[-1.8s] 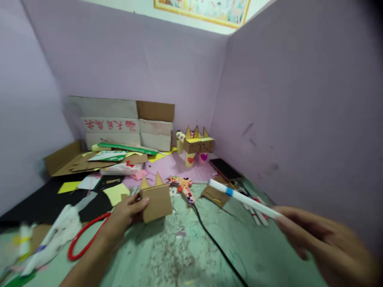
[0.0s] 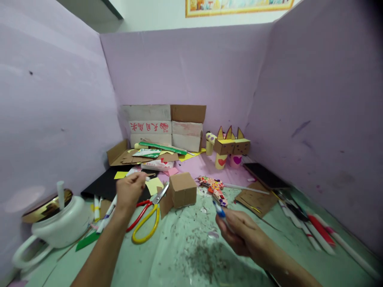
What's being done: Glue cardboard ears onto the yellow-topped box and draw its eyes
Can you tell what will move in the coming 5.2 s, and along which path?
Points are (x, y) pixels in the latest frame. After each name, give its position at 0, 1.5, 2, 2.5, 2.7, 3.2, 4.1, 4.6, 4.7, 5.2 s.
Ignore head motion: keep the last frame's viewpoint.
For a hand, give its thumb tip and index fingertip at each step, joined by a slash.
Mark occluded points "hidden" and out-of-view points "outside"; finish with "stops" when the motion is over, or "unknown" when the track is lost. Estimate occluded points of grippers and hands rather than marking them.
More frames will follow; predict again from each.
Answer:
small cardboard box with pointed ears: (183, 191) (195, 197) (200, 206) (199, 211) (198, 207) (193, 205) stops
white marker with blue band: (222, 215) (226, 206) (268, 194) (253, 221) (245, 221) (227, 208) (228, 215) stops
left hand: (147, 175)/(150, 179) (193, 208)/(176, 179) (196, 220)/(180, 187) (201, 225)/(195, 192) (199, 219)/(195, 195) (199, 218)/(197, 195) (199, 219)/(198, 197) stops
right hand: (222, 213)/(224, 235) (207, 210)/(217, 190) (252, 191)/(244, 187) (240, 207)/(228, 201) (222, 210)/(220, 203) (205, 202)/(205, 201) (203, 204)/(205, 207) stops

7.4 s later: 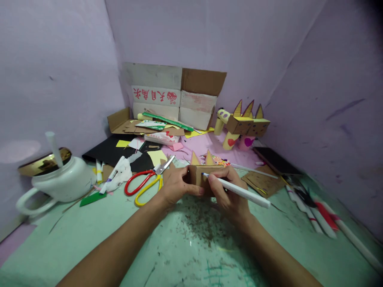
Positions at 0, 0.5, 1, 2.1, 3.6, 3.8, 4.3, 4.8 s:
white marker with blue band: (237, 190) (236, 190) (237, 190) (250, 181) (253, 190) stops
right hand: (211, 177)/(213, 181) (210, 177)/(211, 181) (210, 178)/(212, 184) (225, 167)/(225, 173) (226, 175)/(229, 181) (226, 174)/(229, 181) (226, 175)/(229, 182) (229, 173)/(230, 180)

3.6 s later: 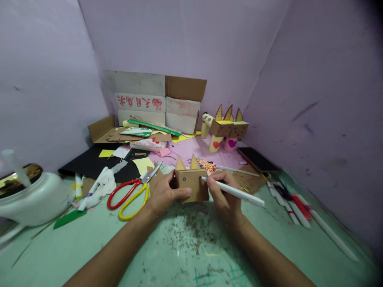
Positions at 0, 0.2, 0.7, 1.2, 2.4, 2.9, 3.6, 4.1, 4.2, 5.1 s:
white marker with blue band: (233, 191) (233, 191) (233, 191) (234, 189) (256, 187) (219, 194) (216, 195) stops
right hand: (208, 179)/(211, 185) (208, 178)/(211, 185) (208, 179)/(212, 186) (211, 177)/(213, 184) (228, 169)/(228, 176) (198, 186)/(197, 185) (195, 186)/(196, 187) (195, 185)/(195, 187) stops

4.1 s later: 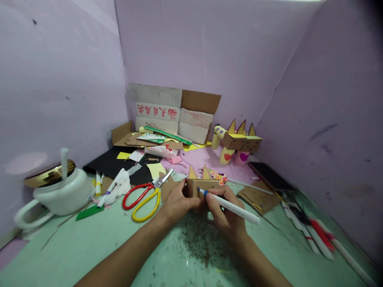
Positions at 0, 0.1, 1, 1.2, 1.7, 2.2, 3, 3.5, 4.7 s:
white marker with blue band: (229, 206) (230, 207) (229, 204) (228, 205) (233, 205) (270, 200) (257, 194) (273, 189) (247, 194)
left hand: (206, 201)/(200, 185) (207, 202)/(201, 184) (206, 202)/(200, 185) (206, 202)/(200, 185) (205, 202)/(200, 183) (205, 199)/(200, 181) (202, 193)/(199, 180) stops
right hand: (209, 195)/(208, 197) (209, 194)/(209, 197) (208, 193)/(208, 194) (208, 193)/(207, 194) (212, 195)/(211, 198) (245, 183)/(245, 192) (241, 177)/(240, 170) (249, 178)/(240, 192) (227, 185)/(223, 190)

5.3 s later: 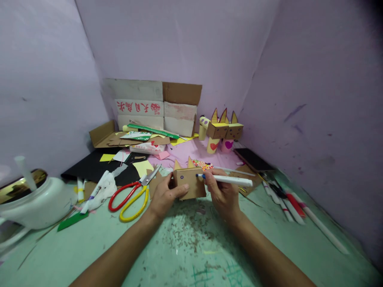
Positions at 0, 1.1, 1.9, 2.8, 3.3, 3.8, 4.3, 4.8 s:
white marker with blue band: (225, 179) (225, 179) (227, 178) (225, 179) (226, 179) (226, 180) (213, 180) (213, 183)
right hand: (207, 174)/(204, 178) (207, 174)/(204, 179) (209, 172)/(206, 178) (207, 174)/(204, 179) (208, 174)/(205, 181) (209, 174)/(206, 181) (195, 176)/(192, 179) (194, 179)/(192, 183)

